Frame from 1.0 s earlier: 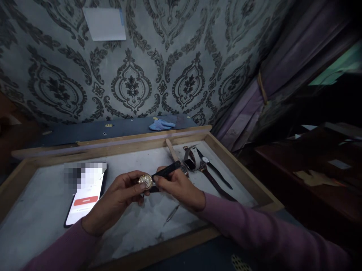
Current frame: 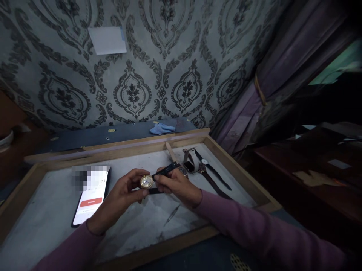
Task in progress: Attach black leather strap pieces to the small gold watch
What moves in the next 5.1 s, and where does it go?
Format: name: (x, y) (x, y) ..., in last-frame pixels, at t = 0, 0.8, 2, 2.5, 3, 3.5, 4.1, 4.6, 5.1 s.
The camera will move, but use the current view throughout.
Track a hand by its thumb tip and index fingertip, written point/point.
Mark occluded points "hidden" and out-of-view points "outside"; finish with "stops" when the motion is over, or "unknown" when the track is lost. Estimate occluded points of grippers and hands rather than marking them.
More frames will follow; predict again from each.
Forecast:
small gold watch with black strap: (147, 182) (147, 192) (149, 184) (162, 164) (162, 162) stops
black leather strap piece: (166, 170) (168, 177) (155, 199) (170, 197) (170, 197) (170, 197) (170, 197) (160, 195) (153, 191)
left hand: (151, 189)/(151, 175) (155, 183)/(150, 190) (158, 189)/(151, 191) (163, 166)/(164, 167) unknown
right hand: (153, 176)/(158, 184) (149, 186)/(156, 189) (156, 192)/(153, 196) (191, 207)/(184, 204) (189, 209)/(183, 205) (189, 213)/(186, 215) (176, 195)/(175, 192) (176, 193)/(173, 192) (177, 211)/(174, 210)

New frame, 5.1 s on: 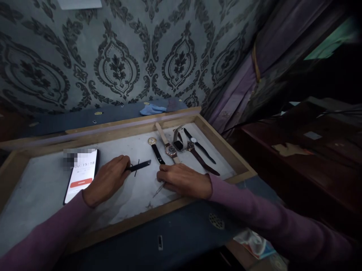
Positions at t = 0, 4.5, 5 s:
thin silver spring bar tool: (158, 190) (146, 166) (146, 166)
right hand: (166, 184)/(163, 183) (132, 205)/(126, 207) (131, 210)/(120, 208)

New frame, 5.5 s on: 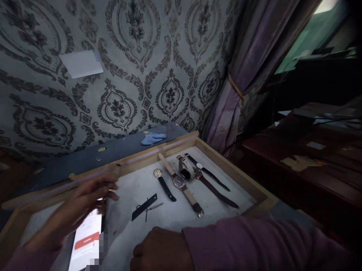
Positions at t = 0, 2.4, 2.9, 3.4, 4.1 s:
gold metal watch band: hidden (136, 191) (136, 191) (143, 196) (157, 206)
left hand: (118, 192)/(119, 183) (50, 239)/(52, 231) (107, 217)/(108, 210) unknown
right hand: outside (165, 200)/(171, 209) (171, 227)/(167, 235) (165, 214)/(162, 216) (153, 215)/(163, 222)

